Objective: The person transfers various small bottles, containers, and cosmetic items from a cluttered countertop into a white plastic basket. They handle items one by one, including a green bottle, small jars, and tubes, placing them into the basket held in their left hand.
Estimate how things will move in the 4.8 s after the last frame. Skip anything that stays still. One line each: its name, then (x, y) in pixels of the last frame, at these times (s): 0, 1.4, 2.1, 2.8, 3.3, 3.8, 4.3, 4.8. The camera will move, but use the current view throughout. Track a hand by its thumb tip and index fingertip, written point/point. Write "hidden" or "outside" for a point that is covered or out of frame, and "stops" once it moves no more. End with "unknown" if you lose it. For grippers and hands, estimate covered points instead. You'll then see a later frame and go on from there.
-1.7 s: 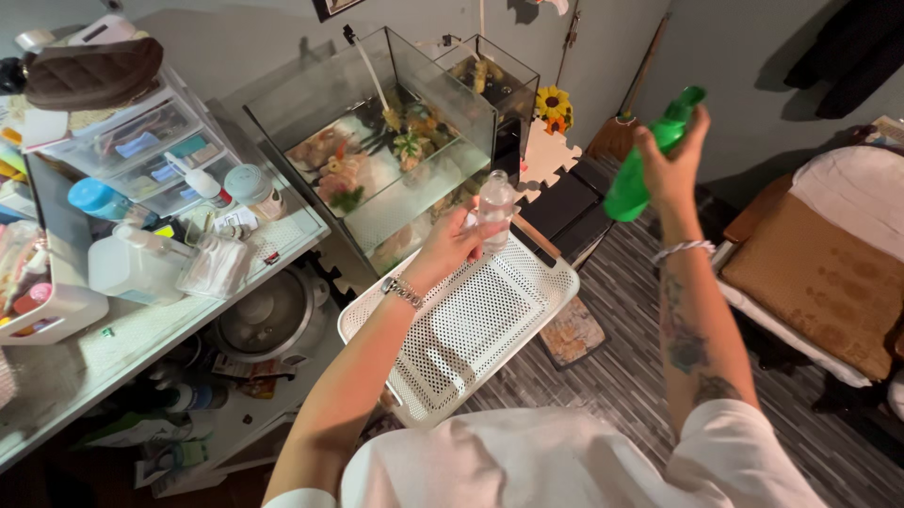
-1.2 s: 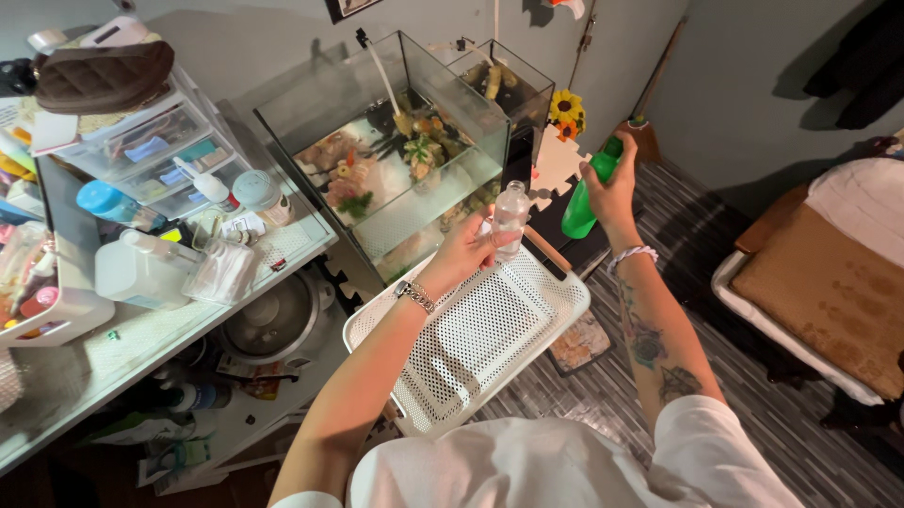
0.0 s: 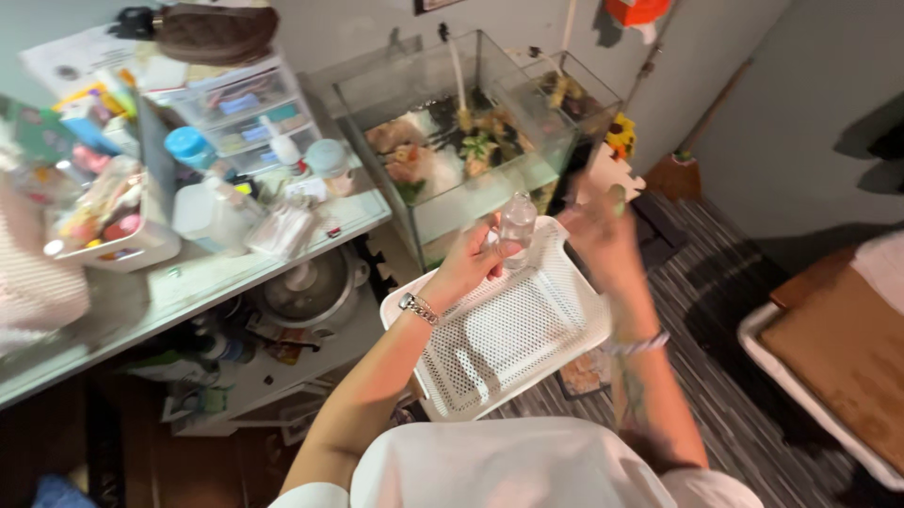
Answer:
small clear spray bottle: (517, 231) (340, 313) (294, 326) (252, 347) (224, 369) (170, 383) (55, 358) outside
white spray pump top with tube: hidden (220, 245) (247, 291) (205, 307) (171, 337) (95, 361) outside outside
left hand: (516, 246)/(512, 224) (239, 226)/(237, 209) (282, 313)/(233, 252) (243, 333)/(194, 287) (202, 365)/(143, 308) (122, 377)/(56, 340) outside outside
right hand: (561, 226)/(579, 182) (334, 332)/(325, 302) (300, 335)/(285, 302) (255, 358)/(236, 322) (225, 376)/(205, 339) (167, 395)/(150, 360) (47, 367)/(3, 333) outside

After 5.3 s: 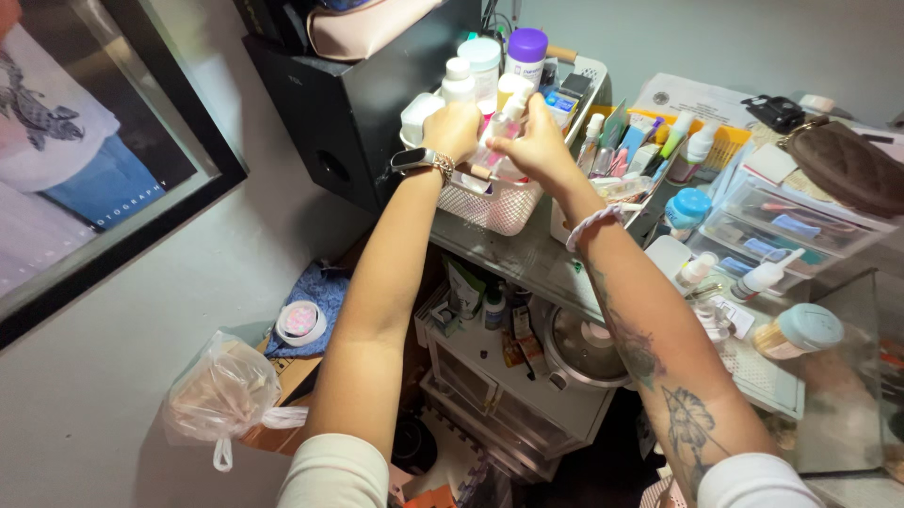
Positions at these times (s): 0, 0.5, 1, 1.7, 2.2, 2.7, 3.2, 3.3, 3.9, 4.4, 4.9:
small clear spray bottle: (499, 137) (499, 145) (505, 158) hidden hidden hidden hidden hidden hidden hidden hidden
white spray pump top with tube: (516, 103) (504, 109) (513, 132) hidden hidden hidden hidden hidden hidden hidden hidden
left hand: (471, 134)/(474, 133) (475, 137)/(476, 134) (477, 137)/(478, 133) (479, 131)/(484, 129) (491, 146)/(491, 141) (554, 211)/(559, 175) (748, 500)/(774, 482) outside (735, 445)/(748, 405) (684, 300)/(669, 250) (673, 284)/(675, 247)
right hand: (489, 141)/(509, 105) (491, 152)/(502, 104) (496, 157)/(509, 139) (476, 158)/(488, 151) (504, 157)/(498, 139) (689, 261)/(680, 217) outside outside outside (767, 433)/(791, 380) (721, 300)/(765, 263)

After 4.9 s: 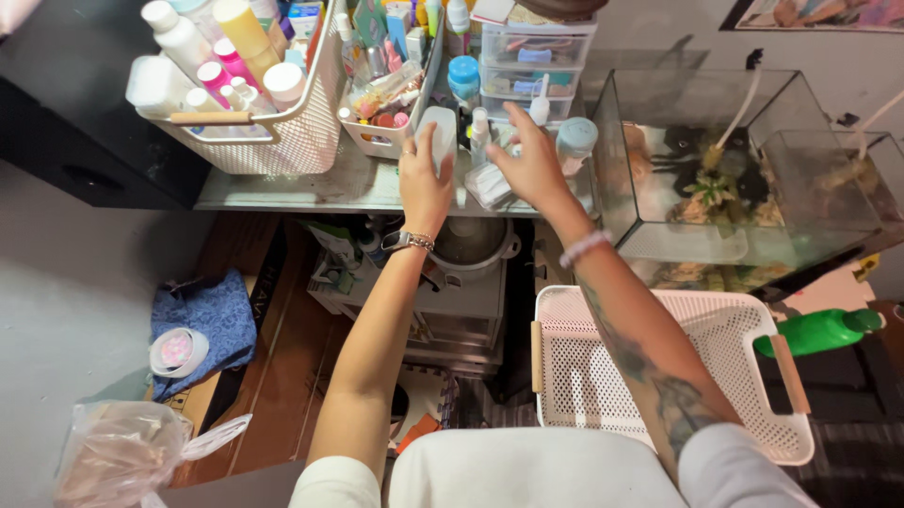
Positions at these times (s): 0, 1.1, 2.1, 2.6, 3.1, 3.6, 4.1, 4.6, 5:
pink and white spray bottle: (458, 21) (458, 21) (458, 21) hidden hidden hidden (459, 23) (675, 298) (673, 356)
slim spray bottle with white cap: (479, 134) (481, 131) hidden hidden hidden hidden hidden (495, 155) (495, 155)
small white bin of cosmetics: (383, 102) (387, 96) (382, 119) (384, 117) (379, 110) (378, 111) (381, 123) (394, 142) (394, 142)
left hand: (449, 156)/(432, 122) (407, 145)/(363, 111) (412, 172)/(367, 155) (422, 173)/(365, 143) (415, 165)/(362, 137) (415, 163)/(362, 139) (421, 177)/(361, 144) (541, 297)/(513, 254) (567, 327)/(551, 290)
right hand: (486, 153)/(504, 105) (477, 136)/(484, 123) (465, 95)/(486, 63) outside outside outside outside (744, 268)/(775, 252) (703, 337)/(740, 311)

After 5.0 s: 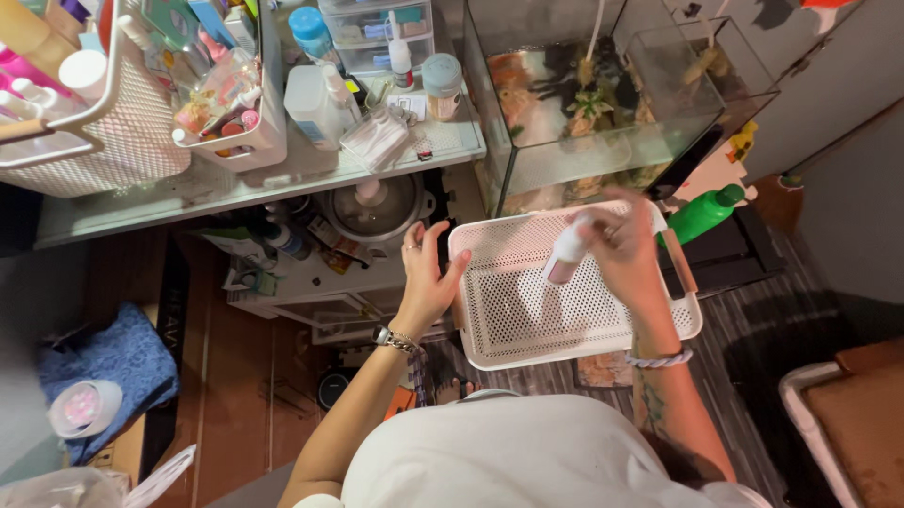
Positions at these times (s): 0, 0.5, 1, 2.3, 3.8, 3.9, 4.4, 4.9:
pink and white spray bottle: (566, 253) (480, 259) (470, 258) hidden hidden (472, 274) stops
toothpick jar with pale blue lid: (442, 85) (442, 85) (442, 85) (490, 300) (482, 313) stops
white nozzle bottle with red base: (400, 56) (400, 56) (400, 56) (400, 56) (507, 280) (503, 272) (486, 265) (493, 268)
left hand: (466, 254)/(444, 224) (444, 264)/(439, 244) (446, 259)/(442, 242) (493, 314)/(511, 292) (501, 270)/(519, 261) (472, 269)/(495, 253) (445, 260)/(457, 252) (380, 164)/(359, 127)
right hand: (581, 226)/(606, 192) (483, 255)/(483, 235) (477, 256)/(469, 234) (516, 277)/(510, 248) (512, 275)/(510, 264) (512, 267)/(510, 261) (497, 264)/(497, 257) (516, 265)/(506, 236)

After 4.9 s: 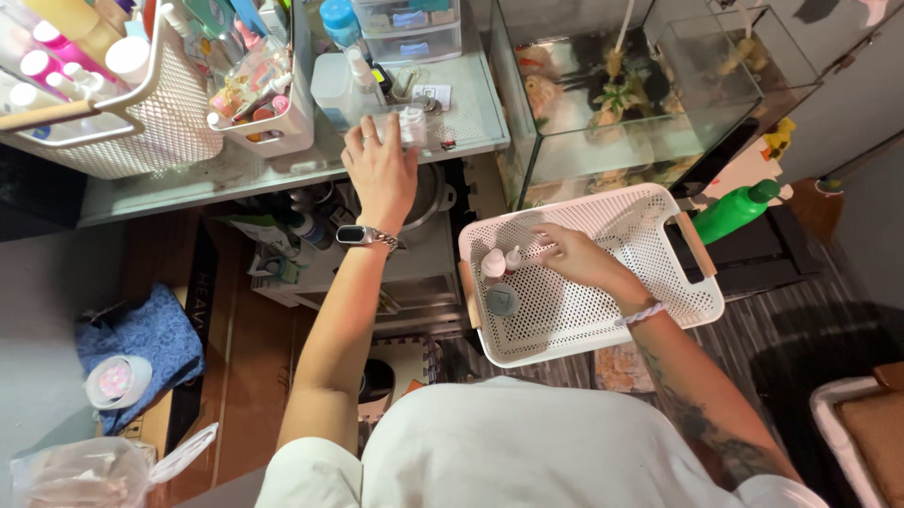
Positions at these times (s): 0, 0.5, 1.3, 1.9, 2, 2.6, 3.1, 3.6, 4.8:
translucent white rectangular container: (333, 89) (372, 105) (454, 139) (506, 230) (503, 228) (515, 247) (550, 272) (545, 251) (533, 276)
slim spray bottle with white cap: (364, 80) (408, 102) (494, 146) (539, 262) (539, 266) hidden hidden (514, 254) (479, 281)
left hand: (412, 151)/(394, 114) (387, 76)/(343, 33) (476, 167)/(459, 124) (502, 232)/(506, 192) (498, 233)/(500, 185) (511, 257)/(516, 217) (513, 292)/(526, 260) (495, 284)/(500, 283) (233, 101)/(228, 87)
right hand: (543, 258)/(534, 229) (538, 257)/(535, 222) (542, 242)/(556, 180) (545, 285)/(536, 263) (537, 288)/(531, 271) (532, 270)/(529, 257) (560, 293)/(548, 261) (559, 265)/(566, 244) (472, 245)/(479, 232)

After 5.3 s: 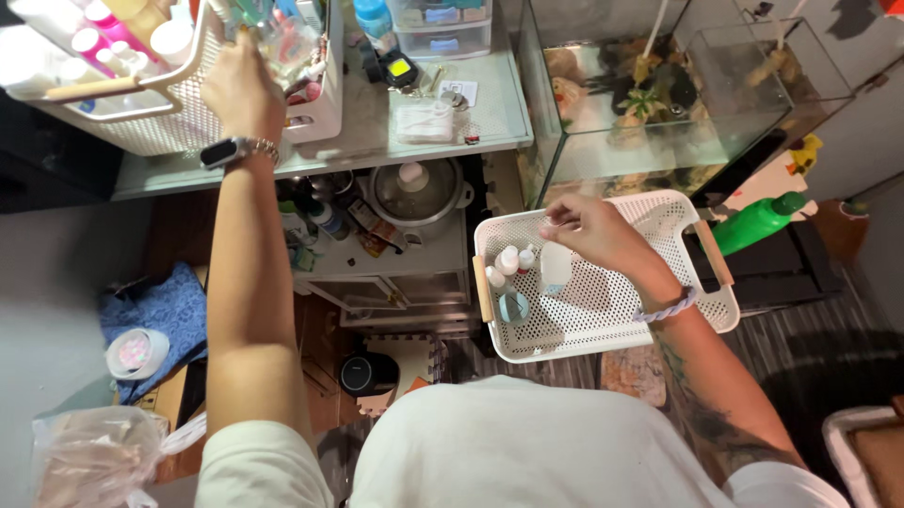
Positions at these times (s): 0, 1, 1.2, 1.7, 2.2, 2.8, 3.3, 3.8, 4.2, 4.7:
translucent white rectangular container: (555, 268) (549, 251) stops
clear jar with bright blue lid: (374, 20) (374, 20) (374, 20) (374, 20) (374, 20) outside outside (559, 262) (565, 299) (562, 298)
small peach perfume bottle: (261, 42) (484, 229) (528, 266) stops
small white bin of cosmetics: (302, 78) (302, 78) (302, 78) (288, 65) (287, 71) (308, 82) stops
left hand: (259, 64)/(248, 53) (535, 275)/(537, 258) (512, 215)/(510, 199) (335, 105)/(240, 83) (337, 113)/(280, 101) (386, 31)/outside outside (544, 258)/(556, 214) (552, 310)/(567, 293) (475, 157)/(477, 138)
right hand: (544, 234)/(549, 217) (558, 279)/(556, 227) (555, 263)/(550, 211) (518, 246)/(499, 189) (509, 246)/(496, 185) (539, 215)/(538, 156) (612, 236)/(619, 180) (603, 247)/(606, 195) (592, 262)/(594, 216) (583, 251)/(583, 200)

